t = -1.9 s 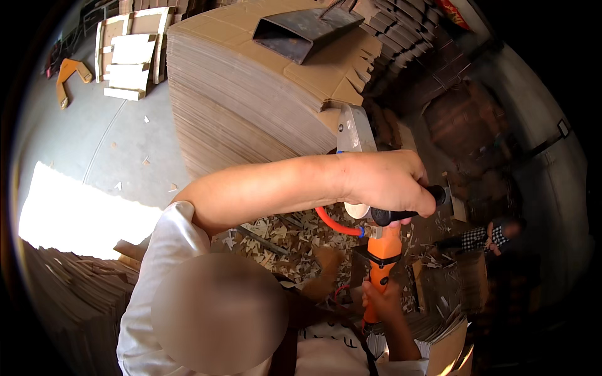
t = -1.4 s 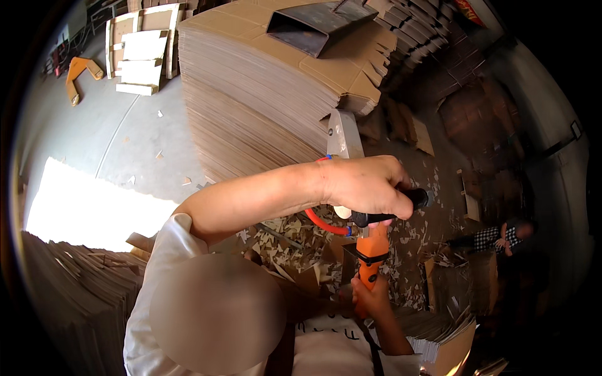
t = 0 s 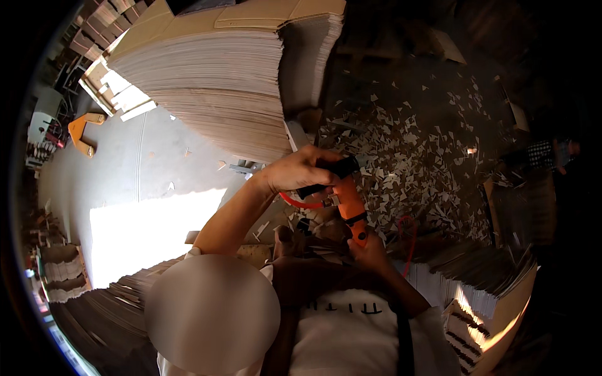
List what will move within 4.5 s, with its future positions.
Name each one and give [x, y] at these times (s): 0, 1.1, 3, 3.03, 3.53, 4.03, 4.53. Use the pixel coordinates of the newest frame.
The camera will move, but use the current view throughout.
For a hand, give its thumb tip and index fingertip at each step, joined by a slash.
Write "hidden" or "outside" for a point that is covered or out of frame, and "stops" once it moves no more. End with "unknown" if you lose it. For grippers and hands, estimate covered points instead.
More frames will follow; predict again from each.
orange pneumatic cardboard stripping tool with red hose: [344, 191] [331, 186] [311, 192] [311, 192] [312, 190] [321, 184] [321, 182]
left hand: [337, 183]/[349, 179] [334, 197]/[340, 171] [310, 190]/[304, 185] [310, 190]/[304, 185] [310, 186]/[304, 183] [313, 179]/[312, 177] [312, 178]/[309, 174]
right hand: [349, 242]/[356, 239] [335, 243]/[341, 237] [314, 234]/[319, 229] [314, 234]/[319, 229] [318, 225]/[323, 223] [329, 213]/[332, 214] [332, 211]/[336, 212]

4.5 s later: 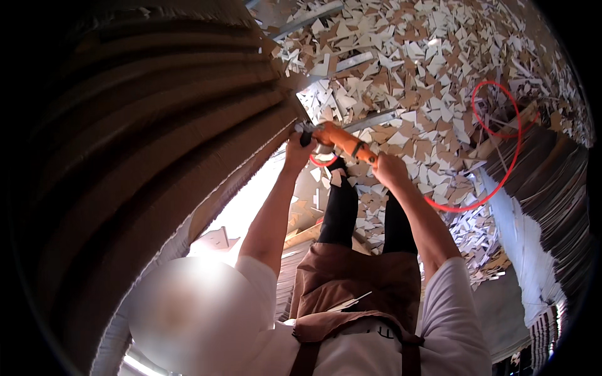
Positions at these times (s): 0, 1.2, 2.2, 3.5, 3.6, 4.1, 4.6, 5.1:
orange pneumatic cardboard stripping tool with red hose: [334, 134] outside [469, 331] hidden hidden hidden hidden hidden
left hand: [316, 140]/[309, 135] outside unknown
right hand: [375, 168]/[381, 163] [371, 329]/[388, 316] [457, 307]/[468, 290] unknown

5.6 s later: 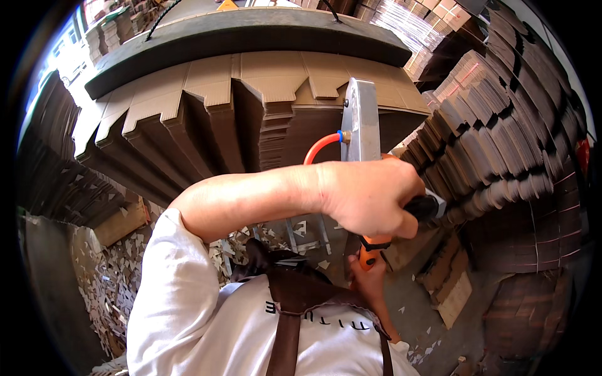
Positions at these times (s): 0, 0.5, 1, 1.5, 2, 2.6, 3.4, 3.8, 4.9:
orange pneumatic cardboard stripping tool with red hose: [371, 156] [374, 202] [377, 205] [376, 207] [376, 215] [374, 216] [362, 217] [354, 219] [341, 220]
left hand: [409, 227]/[398, 217] [408, 213]/[396, 210] [416, 216]/[402, 213] [414, 205]/[402, 205] [420, 211]/[406, 211] [417, 201]/[404, 205] [396, 202]/[388, 205] [383, 204]/[375, 207] [351, 212]/[357, 210]
right hand: [349, 258]/[357, 257] [354, 258]/[361, 259] [359, 265]/[366, 265] [355, 265]/[359, 265] [360, 272]/[364, 274] [357, 274]/[363, 278] [346, 274]/[351, 273] [341, 275]/[345, 276] [330, 267]/[331, 267]

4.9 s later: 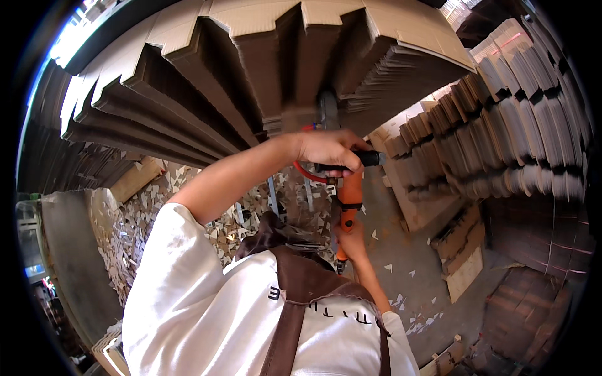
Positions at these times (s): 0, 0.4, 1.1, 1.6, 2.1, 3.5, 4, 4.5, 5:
orange pneumatic cardboard stripping tool with red hose: [350, 176] [344, 176] [338, 178] [337, 180] [330, 177] [316, 177] [312, 177] [317, 185] [319, 195]
left hand: [358, 170]/[368, 167] [352, 171]/[361, 165] [340, 172]/[351, 168] [334, 167]/[333, 157] [326, 166]/[327, 158] [313, 172]/[311, 160] [304, 171]/[301, 162] [308, 173]/[304, 166] [311, 176]/[306, 170]
right hand: [335, 227]/[337, 226] [331, 227]/[333, 226] [326, 227]/[329, 227] [326, 225]/[329, 226] [319, 225]/[322, 227] [310, 218]/[315, 217] [311, 214]/[316, 214] stops

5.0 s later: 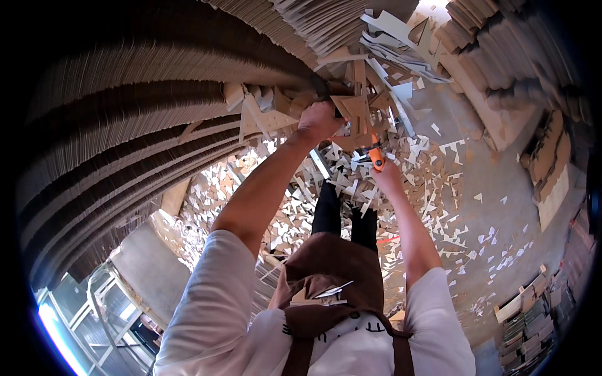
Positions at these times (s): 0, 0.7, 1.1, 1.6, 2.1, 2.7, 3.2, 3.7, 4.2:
orange pneumatic cardboard stripping tool with red hose: [369, 143] [367, 141] [363, 140] [327, 185] [323, 168] [328, 145] [333, 134] [338, 133] [351, 134]
left hand: [345, 123]/[335, 114] [349, 120]/[344, 105] [353, 122]/[354, 115] [320, 240]/[313, 221] [307, 206]/[299, 180] [320, 164]/[312, 144] [329, 145]/[317, 130] [328, 139]/[323, 126] [340, 135]/[341, 123]
right hand: [372, 170]/[379, 165] [368, 166]/[373, 164] [369, 173]/[375, 170] [362, 240]/[369, 228] [352, 225]/[361, 217] [353, 203]/[361, 194] [355, 190]/[362, 182] [358, 184]/[364, 180] [366, 185]/[370, 181]

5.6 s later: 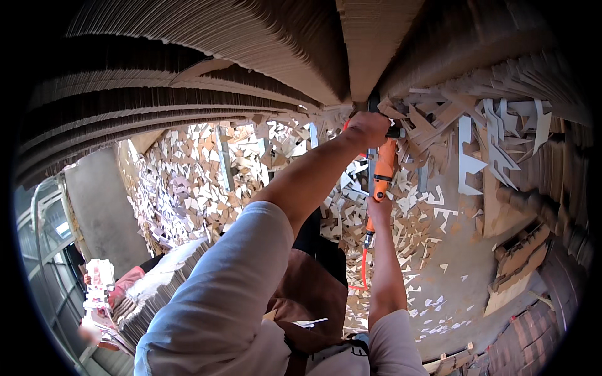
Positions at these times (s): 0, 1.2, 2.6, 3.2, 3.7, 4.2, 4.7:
orange pneumatic cardboard stripping tool with red hose: [386, 149] [371, 153] [387, 154] [364, 299] hidden hidden hidden
left hand: [381, 139]/[380, 132] [365, 152]/[369, 135] [382, 132]/[381, 125] [360, 350]/[364, 323] unknown
right hand: [368, 197]/[371, 200] [363, 203]/[367, 201] [373, 193]/[375, 195] [355, 329]/[364, 320] outside outside [472, 366]/[479, 353]

